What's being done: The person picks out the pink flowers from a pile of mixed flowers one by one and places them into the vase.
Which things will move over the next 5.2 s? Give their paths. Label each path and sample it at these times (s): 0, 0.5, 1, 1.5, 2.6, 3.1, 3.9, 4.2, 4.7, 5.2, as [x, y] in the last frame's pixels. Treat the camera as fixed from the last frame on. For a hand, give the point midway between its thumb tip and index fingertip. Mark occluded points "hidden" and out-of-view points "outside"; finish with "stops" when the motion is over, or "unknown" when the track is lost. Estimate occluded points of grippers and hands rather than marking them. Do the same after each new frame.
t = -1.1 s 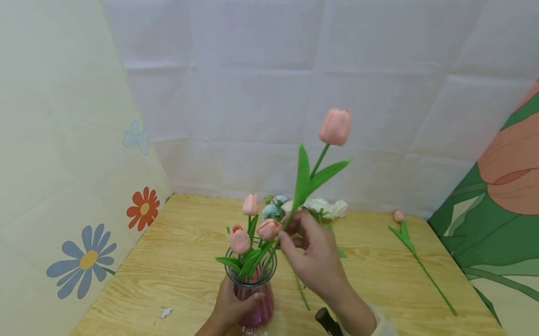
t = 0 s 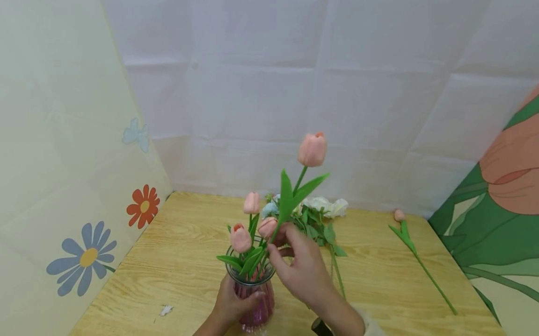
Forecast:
pink tulip with green leaves: [284, 216] [277, 223] [277, 225] [265, 242] [261, 251] stops
right hand: [280, 245] [277, 249] [276, 251] [273, 255] [293, 248] [302, 249] [319, 252] [323, 253] [332, 255] [344, 261]

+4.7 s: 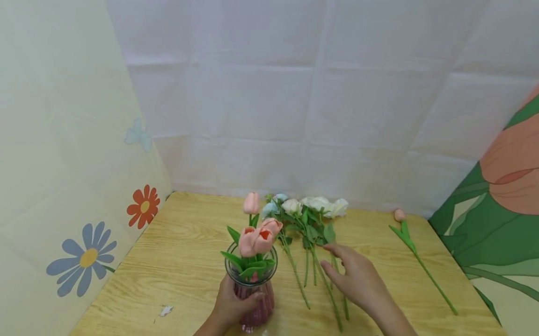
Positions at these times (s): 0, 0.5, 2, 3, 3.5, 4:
right hand: [332, 255] [344, 262] [384, 265] [397, 267] [403, 267] [409, 267]

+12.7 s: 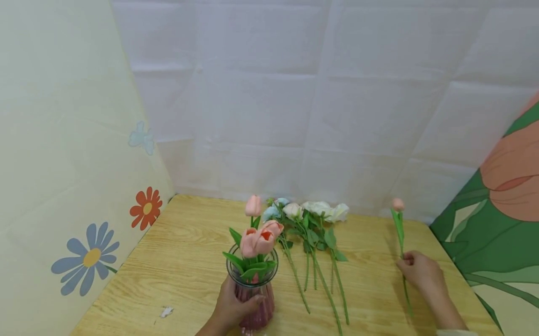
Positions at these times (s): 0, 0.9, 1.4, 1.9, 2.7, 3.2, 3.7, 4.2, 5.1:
pink tulip with green leaves: [402, 245] [392, 241] [386, 238] [380, 235] [369, 231] [361, 230] [358, 226] [356, 221] [355, 215]
right hand: [415, 261] [404, 255] [399, 254] [392, 253] [378, 252] [369, 251] [362, 248] [358, 246] [350, 239]

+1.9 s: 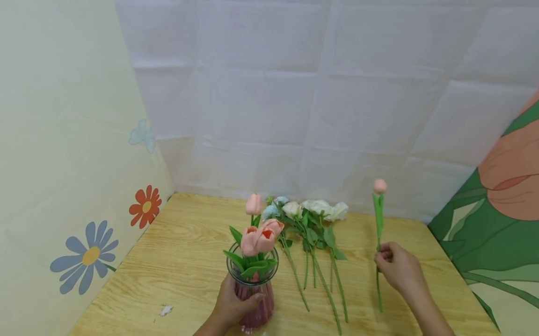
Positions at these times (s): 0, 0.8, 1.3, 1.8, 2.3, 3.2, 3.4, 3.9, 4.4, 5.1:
pink tulip with green leaves: [379, 234] [368, 230] [360, 229] [358, 225] [355, 220] [355, 214] [353, 212] [348, 207] [343, 203] [340, 197]
right hand: [391, 251] [377, 251] [368, 250] [361, 247] [358, 245] [350, 238] [349, 237] [342, 235] [336, 230] [331, 222]

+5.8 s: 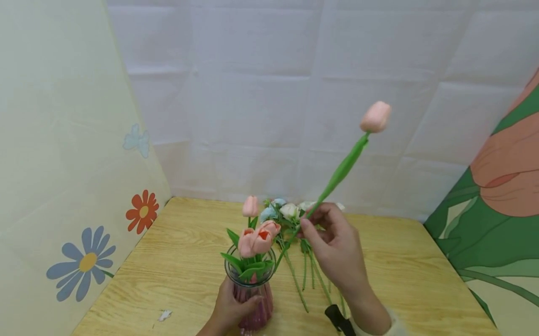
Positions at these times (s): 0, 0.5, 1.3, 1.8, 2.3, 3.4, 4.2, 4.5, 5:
pink tulip with green leaves: [325, 193] [313, 198] [302, 203] [295, 209] [292, 213] [282, 222] [282, 226] [284, 227] [279, 241]
right hand: [314, 220] [303, 227] [294, 233] [289, 236] [287, 238] [282, 247] [280, 253] stops

